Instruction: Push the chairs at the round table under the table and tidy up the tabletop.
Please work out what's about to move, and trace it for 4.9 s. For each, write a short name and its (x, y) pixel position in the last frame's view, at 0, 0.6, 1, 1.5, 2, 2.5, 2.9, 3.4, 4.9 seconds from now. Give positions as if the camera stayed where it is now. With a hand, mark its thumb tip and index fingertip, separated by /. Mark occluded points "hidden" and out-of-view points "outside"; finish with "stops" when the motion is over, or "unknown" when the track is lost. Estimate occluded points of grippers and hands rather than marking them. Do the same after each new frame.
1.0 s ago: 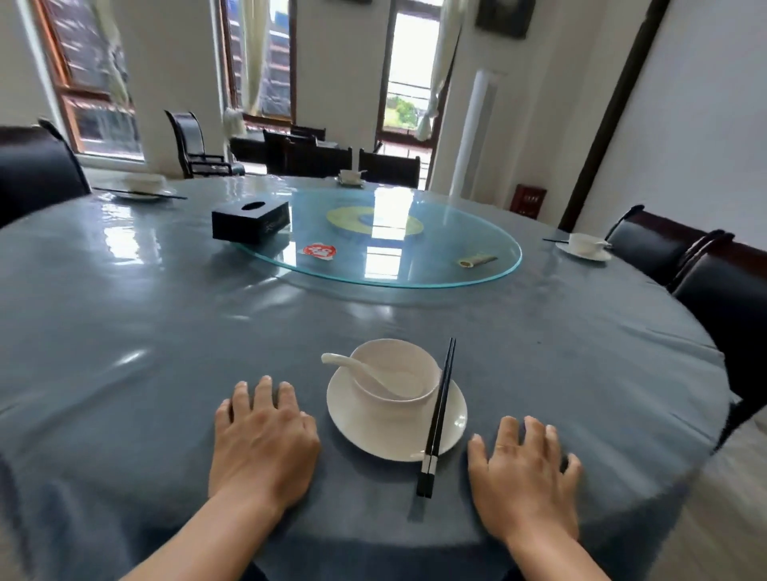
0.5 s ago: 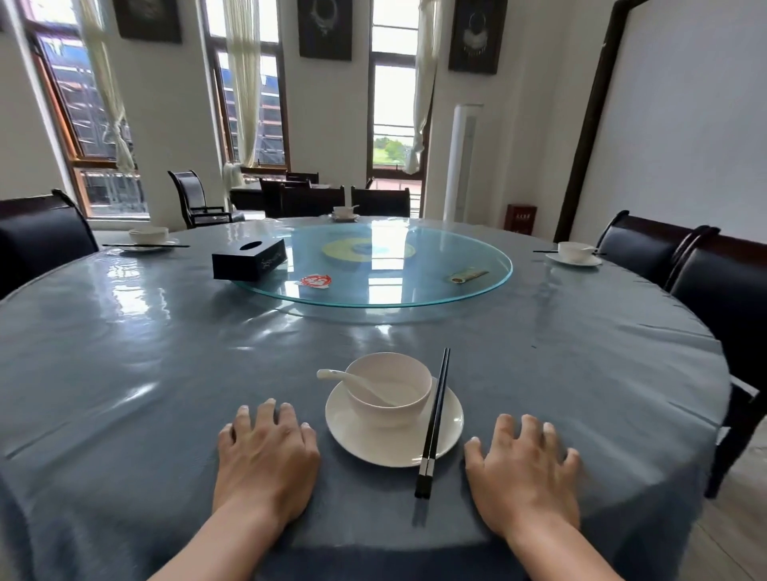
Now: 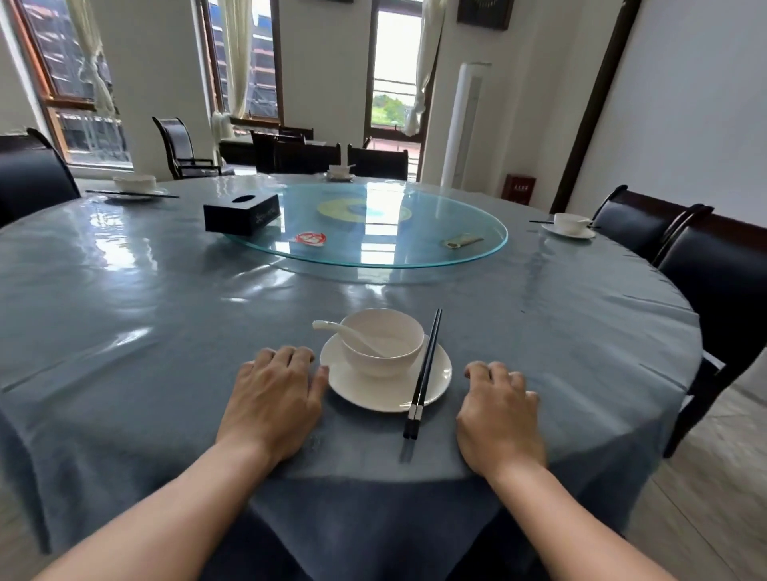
white ceramic soup spoon: (349, 333) (349, 333) (349, 333) (349, 333) (349, 333) (349, 333) (349, 333) (349, 333) (418, 296)
left hand: (322, 365)/(315, 364) (330, 367)/(315, 372) (333, 366)/(318, 370) (334, 374)/(322, 372) (330, 372)/(316, 377) (320, 372)/(307, 379) (320, 372)/(306, 380) (303, 365)/(296, 368) (438, 303)/(445, 306)
right hand: (480, 390)/(467, 375) (405, 376)/(432, 352) (418, 381)/(428, 356) (421, 380)/(427, 357) (418, 381)/(422, 355) (410, 378)/(418, 359) (411, 379)/(415, 360) (472, 378)/(465, 363) (451, 398)/(452, 391)

